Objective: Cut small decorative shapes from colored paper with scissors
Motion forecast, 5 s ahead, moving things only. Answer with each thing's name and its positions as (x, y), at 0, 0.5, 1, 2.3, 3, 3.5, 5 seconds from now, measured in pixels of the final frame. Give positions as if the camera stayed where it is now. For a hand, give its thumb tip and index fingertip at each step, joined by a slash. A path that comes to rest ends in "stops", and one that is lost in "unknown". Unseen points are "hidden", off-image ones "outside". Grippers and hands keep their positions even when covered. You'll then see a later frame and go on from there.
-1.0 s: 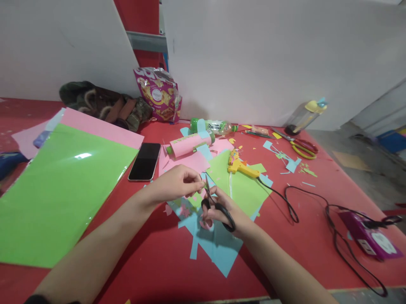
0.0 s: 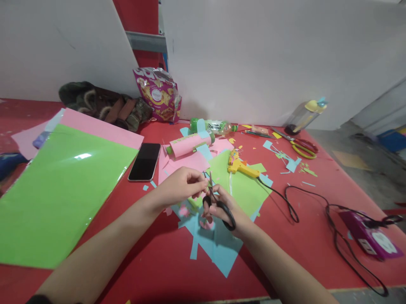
black-handled scissors: (214, 202) (216, 199) (216, 199) (217, 199) (217, 198) (228, 188) (230, 190)
small green paper piece: (209, 182) (211, 179) (212, 180) (213, 180) (213, 182) (214, 193) (216, 192)
left hand: (210, 184)/(204, 195) (211, 181)/(207, 193) (214, 182)/(209, 194) (214, 181)/(209, 195) (213, 181)/(210, 193) (211, 196)/(202, 204) (216, 191)/(212, 201)
right hand: (209, 208)/(212, 198) (210, 204)/(213, 195) (210, 203)/(214, 195) (209, 202)/(215, 194) (207, 202)/(216, 194) (213, 194)/(227, 184) (214, 193)/(230, 184)

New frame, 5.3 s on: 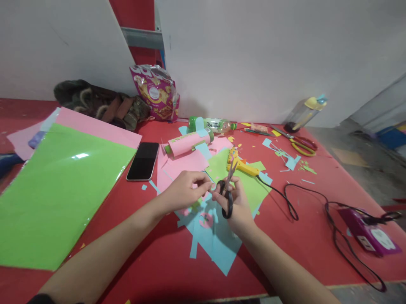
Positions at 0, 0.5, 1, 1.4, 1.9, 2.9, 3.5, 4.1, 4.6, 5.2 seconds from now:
black-handled scissors: (227, 187) (214, 201) (214, 200) (214, 200) (214, 200) (213, 200) (213, 201) (212, 201) (226, 188) (226, 188)
small green paper piece: (212, 187) (207, 173) (208, 175) (208, 176) (209, 176) (206, 176) (206, 176) (205, 176) (211, 191) (210, 196)
left hand: (212, 184)/(209, 194) (205, 172)/(200, 185) (206, 177)/(203, 188) (207, 176)/(204, 187) (206, 176)/(203, 187) (206, 178)/(199, 190) (207, 178)/(198, 190) (206, 175)/(198, 187) (209, 191)/(203, 201) (208, 196)/(204, 204)
right hand: (212, 192)/(225, 184) (205, 206)/(210, 192) (205, 204)/(210, 193) (205, 204)/(210, 193) (206, 204)/(210, 194) (206, 207)/(211, 195) (206, 208)/(210, 197) (207, 207)/(210, 196) (210, 194)/(224, 183) (210, 196)/(224, 184)

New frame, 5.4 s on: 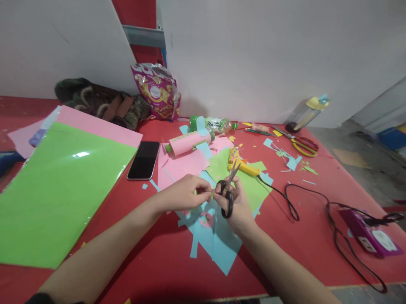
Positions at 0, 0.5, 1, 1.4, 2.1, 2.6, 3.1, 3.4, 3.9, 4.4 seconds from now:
black-handled scissors: (227, 188) (212, 201) (212, 201) (213, 199) (213, 199) (213, 200) (213, 200) (213, 200) (213, 200) (229, 186)
small green paper piece: (211, 196) (204, 171) (206, 175) (207, 175) (208, 177) (207, 177) (207, 177) (206, 177) (205, 176) (214, 190)
left hand: (209, 194)/(206, 204) (201, 171)/(199, 180) (203, 177)/(202, 186) (203, 177)/(201, 185) (205, 179)/(205, 189) (205, 179)/(203, 188) (205, 179)/(203, 188) (204, 179)/(203, 188) (202, 175)/(200, 185) (212, 188)/(208, 198)
right hand: (211, 195)/(225, 184) (204, 207)/(207, 195) (207, 205)/(208, 193) (208, 205)/(208, 194) (209, 204)/(209, 194) (209, 204)/(211, 195) (209, 204)/(211, 195) (207, 204)/(211, 195) (206, 205)/(209, 194) (215, 190)/(227, 181)

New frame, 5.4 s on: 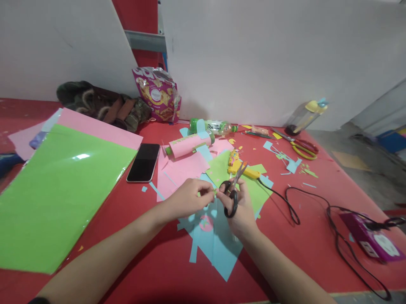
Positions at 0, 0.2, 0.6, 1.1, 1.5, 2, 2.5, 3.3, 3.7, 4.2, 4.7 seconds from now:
black-handled scissors: (232, 188) (218, 197) (214, 203) (214, 206) (214, 206) (222, 195) (226, 191) (213, 204) stops
small green paper piece: (215, 193) (208, 182) (205, 181) (206, 187) (205, 189) (206, 191) (211, 199) (203, 177) (206, 184) stops
left hand: (214, 193)/(209, 203) (205, 182)/(202, 191) (203, 184)/(200, 195) (203, 190)/(200, 199) (202, 192)/(200, 200) (204, 193)/(201, 203) (207, 201)/(200, 208) (201, 178)/(197, 188) (203, 186)/(200, 196) stops
right hand: (218, 191)/(230, 183) (208, 200)/(216, 190) (206, 211)/(211, 197) (206, 214)/(212, 198) (208, 215)/(210, 199) (212, 199)/(220, 188) (210, 199)/(225, 187) (206, 210)/(211, 197) (208, 213)/(212, 198) stops

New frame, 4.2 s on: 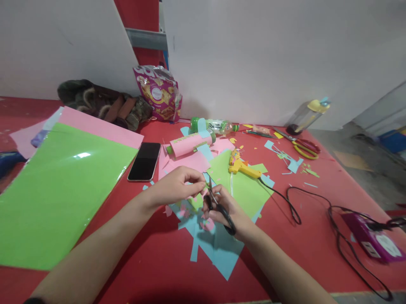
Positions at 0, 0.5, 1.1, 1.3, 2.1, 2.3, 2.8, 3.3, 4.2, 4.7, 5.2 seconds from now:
left hand: (205, 186)/(200, 196) (203, 187)/(199, 197) (201, 187)/(194, 197) (203, 188)/(198, 198) (207, 185)/(204, 197) (206, 187)/(202, 198) (204, 187)/(201, 198) (212, 185)/(210, 196) stops
right hand: (209, 213)/(213, 198) (209, 213)/(212, 198) (206, 214)/(213, 200) (206, 212)/(212, 200) (215, 210)/(214, 198) (212, 212)/(214, 199) (210, 209)/(213, 200) (217, 205)/(215, 196) stops

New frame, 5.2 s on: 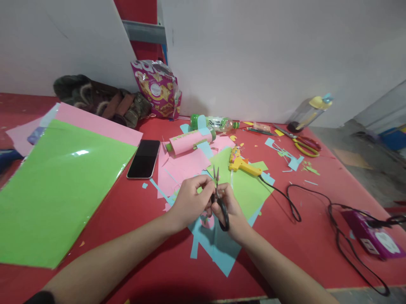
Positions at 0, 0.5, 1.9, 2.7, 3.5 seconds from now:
black-handled scissors: (218, 198) (220, 192) (228, 187) (223, 189) (224, 188)
left hand: (213, 183)/(211, 195) (212, 181)/(210, 193) (185, 188)/(174, 196) (174, 205)/(175, 212) (170, 202)/(177, 209)
right hand: (214, 203)/(215, 195) (212, 194)/(219, 189) (214, 193)/(229, 180) (210, 195)/(224, 183) (211, 195)/(224, 182)

